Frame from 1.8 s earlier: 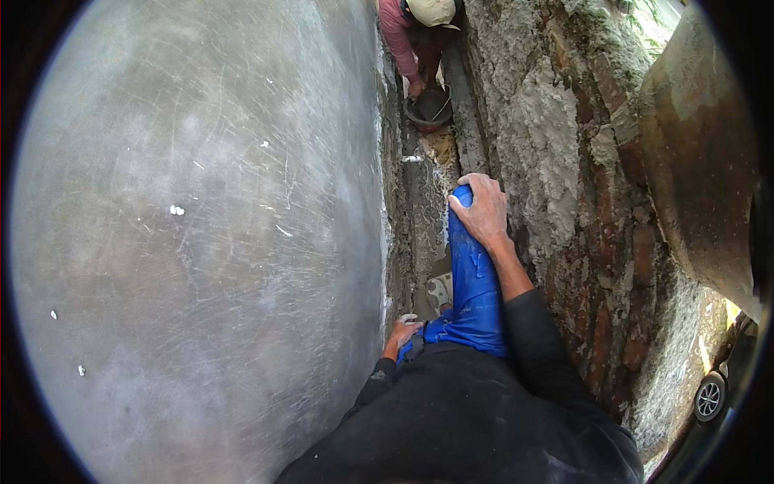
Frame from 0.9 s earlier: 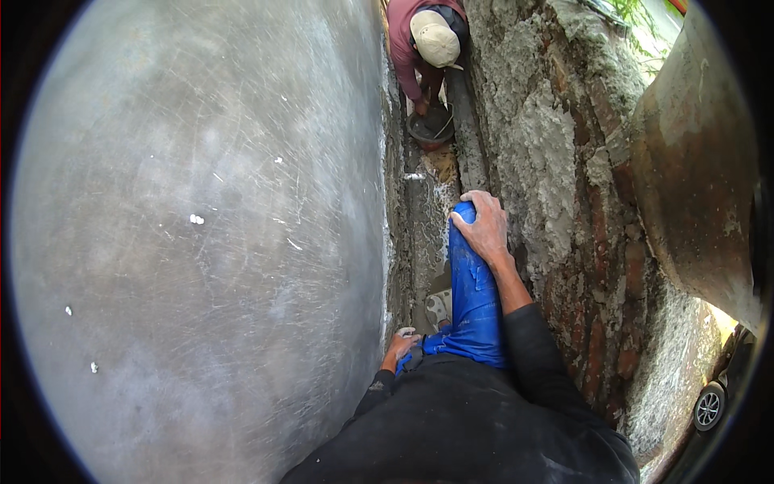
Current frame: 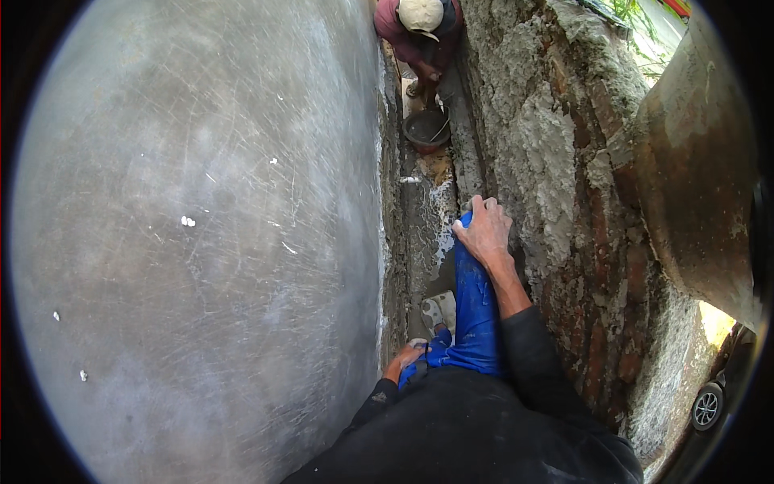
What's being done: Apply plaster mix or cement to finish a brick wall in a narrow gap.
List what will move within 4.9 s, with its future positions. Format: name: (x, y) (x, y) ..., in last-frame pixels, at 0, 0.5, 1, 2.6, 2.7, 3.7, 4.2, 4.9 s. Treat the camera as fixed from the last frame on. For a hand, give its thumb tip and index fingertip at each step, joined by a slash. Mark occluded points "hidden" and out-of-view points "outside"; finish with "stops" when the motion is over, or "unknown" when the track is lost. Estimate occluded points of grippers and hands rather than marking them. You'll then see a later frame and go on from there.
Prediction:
left hand: (431, 348)/(426, 340) (432, 358)/(428, 349) (425, 341)/(421, 335) (410, 207)/(402, 198) (415, 216)/(406, 206) (354, 204)/(343, 192) (460, 166)/(447, 152) (425, 329)/(421, 324)
right hand: (460, 226)/(475, 209) (457, 233)/(471, 220) (463, 212)/(474, 204) (463, 227)/(474, 222) (468, 223)/(476, 223) (414, 273)/(424, 270) (487, 221)/(495, 217) (478, 215)/(485, 214)

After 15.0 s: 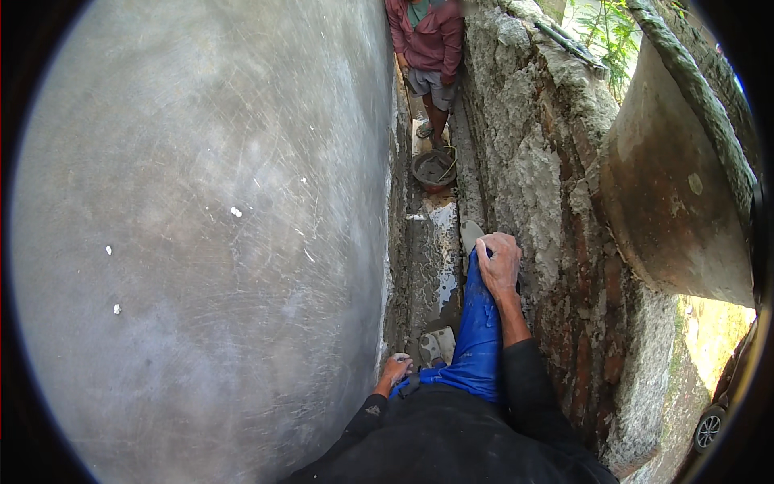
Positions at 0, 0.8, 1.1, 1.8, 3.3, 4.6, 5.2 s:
left hand: (411, 359)/(410, 355) (411, 359)/(410, 356) (411, 359)/(410, 356) (412, 359)/(411, 356) (412, 357)/(410, 354) (428, 357)/(426, 354) (419, 358)/(417, 355)

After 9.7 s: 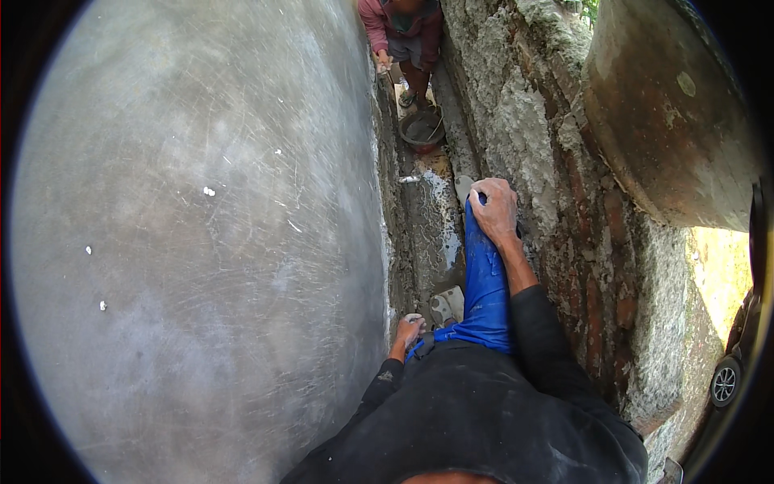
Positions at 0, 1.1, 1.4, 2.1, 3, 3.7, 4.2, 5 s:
left hand: (423, 317)/(422, 314) (423, 317)/(422, 313) (422, 317)/(421, 313) (423, 316)/(422, 314) (435, 326)/(439, 318) (422, 289)/(434, 289) (428, 271)/(443, 263) (417, 260)/(435, 252)

